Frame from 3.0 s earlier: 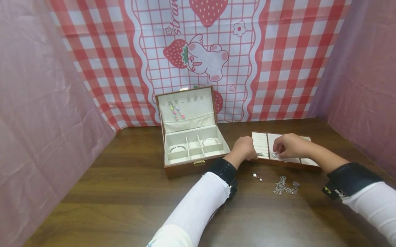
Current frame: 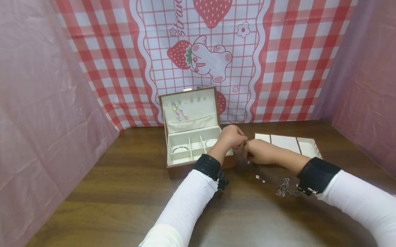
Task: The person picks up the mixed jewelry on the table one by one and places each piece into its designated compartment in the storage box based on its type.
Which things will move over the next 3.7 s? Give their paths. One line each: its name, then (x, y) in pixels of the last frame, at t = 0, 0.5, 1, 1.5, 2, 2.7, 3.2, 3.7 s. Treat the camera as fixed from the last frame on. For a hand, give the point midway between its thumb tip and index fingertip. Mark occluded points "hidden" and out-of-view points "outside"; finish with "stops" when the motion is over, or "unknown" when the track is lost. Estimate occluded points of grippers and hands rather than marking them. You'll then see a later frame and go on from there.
pearl drop earring: (248, 161) (263, 156) (279, 154) (293, 156) (292, 155) stops
left hand: (248, 139) (246, 143) (252, 149) (256, 155) (257, 157) stops
right hand: (250, 158) (266, 153) (281, 151) (294, 153) (291, 153) (287, 152) stops

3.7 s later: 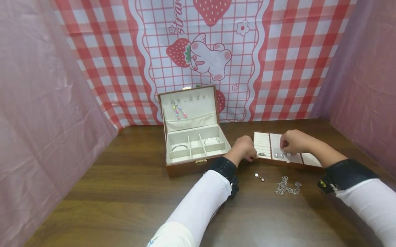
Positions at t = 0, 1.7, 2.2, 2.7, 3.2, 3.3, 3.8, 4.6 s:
pearl drop earring: (259, 177) (259, 177) (260, 178) (264, 172) (280, 156) (282, 155) (298, 154) (293, 154)
right hand: (285, 150) (267, 173) (263, 178) (265, 170) (281, 154) (284, 153) (299, 150) (296, 151)

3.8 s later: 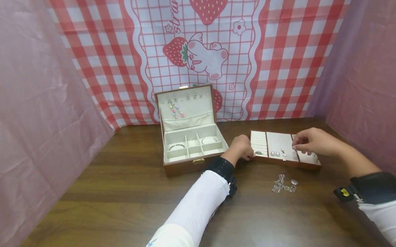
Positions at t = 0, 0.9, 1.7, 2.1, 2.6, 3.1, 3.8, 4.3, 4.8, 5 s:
left hand: (255, 155) (255, 155) (255, 155) (254, 154) (254, 154) (254, 154) (255, 154) (254, 154) (255, 151) (259, 146)
right hand: (295, 149) (293, 149) (292, 150) (291, 150) (289, 151) (290, 150) (293, 154) (292, 155) (284, 173) (282, 180)

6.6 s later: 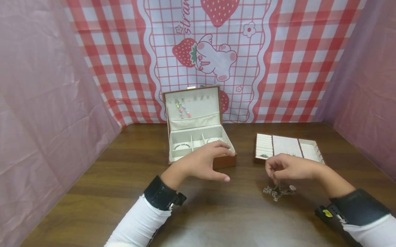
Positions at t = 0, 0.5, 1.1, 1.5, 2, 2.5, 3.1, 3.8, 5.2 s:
silver chain necklace with pendant: (277, 191) (272, 182) (242, 146) (241, 144) (241, 135) (251, 142) (222, 153) (226, 160) (239, 107)
left hand: (234, 167) (235, 157) (242, 145) (239, 141) (245, 144) (238, 136) (243, 123) (234, 126) (175, 139)
right hand: (274, 177) (259, 153) (236, 121) (229, 109) (235, 102) (255, 115) (242, 146) (230, 131) (232, 68)

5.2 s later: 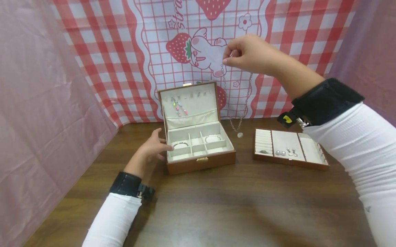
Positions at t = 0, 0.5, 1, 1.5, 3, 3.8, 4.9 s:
silver chain necklace with pendant: (236, 104) (223, 103) (214, 107) (204, 101) (203, 107) (202, 110) (201, 104)
left hand: (172, 139) (174, 147) stops
right hand: (228, 64) (220, 68) (211, 70) (201, 69) (201, 89) (206, 103) (210, 120)

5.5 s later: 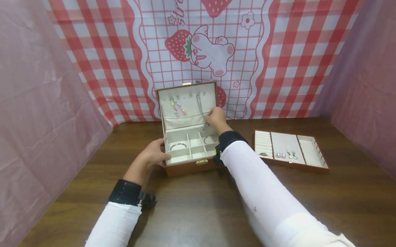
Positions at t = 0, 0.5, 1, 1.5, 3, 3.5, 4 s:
silver chain necklace with pendant: (201, 108) (205, 106) (205, 102) (203, 100) (199, 101) stops
left hand: (173, 148) (173, 125) (197, 112) (201, 117) (200, 120) (204, 117) (218, 116)
right hand: (212, 117) (215, 105) (215, 96) (211, 92) (219, 105) (227, 107) (240, 119)

